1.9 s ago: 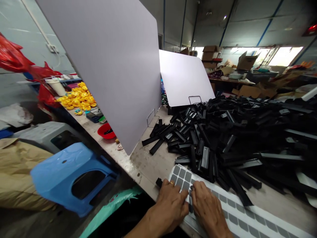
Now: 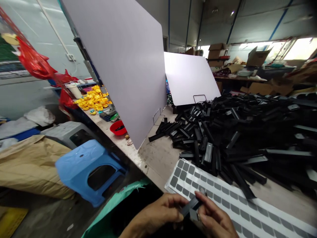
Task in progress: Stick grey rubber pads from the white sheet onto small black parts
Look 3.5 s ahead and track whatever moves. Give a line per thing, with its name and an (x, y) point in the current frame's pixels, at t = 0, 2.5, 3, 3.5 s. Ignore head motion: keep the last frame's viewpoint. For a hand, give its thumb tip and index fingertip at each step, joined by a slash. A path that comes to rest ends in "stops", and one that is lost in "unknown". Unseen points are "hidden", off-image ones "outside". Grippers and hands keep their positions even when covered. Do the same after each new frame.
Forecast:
black plastic bar: (190, 206) outside outside (129, 200)
grey rubber pad: (194, 216) outside outside hidden
left hand: (181, 222)/(192, 207) outside outside (153, 212)/(151, 220)

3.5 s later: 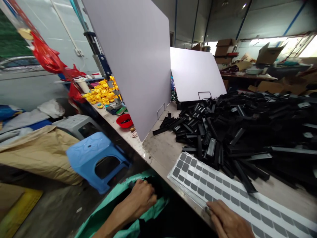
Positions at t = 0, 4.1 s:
small metal blade: (208, 210) (201, 222)
left hand: (155, 197)/(153, 204) outside/(201, 230)
right hand: (213, 207)/(204, 202) (209, 226)/(198, 214)

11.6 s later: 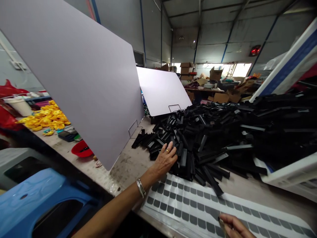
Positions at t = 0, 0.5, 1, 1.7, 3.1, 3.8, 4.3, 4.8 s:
black plastic bar: (173, 143) (168, 166) (179, 225) (173, 224) outside outside outside (146, 217)
left hand: (173, 158)/(176, 158) (161, 173)/(165, 173) (179, 236)/(178, 226) outside/(180, 224) outside outside outside (175, 228)/outside

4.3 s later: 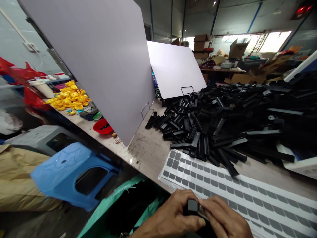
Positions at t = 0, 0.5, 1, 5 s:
black plastic bar: (191, 208) (164, 184) (156, 161) (185, 212)
small metal blade: hidden hidden (186, 159) (196, 207)
left hand: (203, 226)/(196, 218) (193, 195)/(191, 207) (177, 169)/(178, 162) (194, 236)/(197, 224)

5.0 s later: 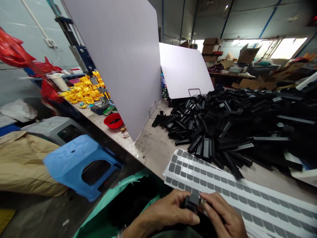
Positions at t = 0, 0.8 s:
left hand: (199, 226)/(202, 217) (200, 218)/(198, 211)

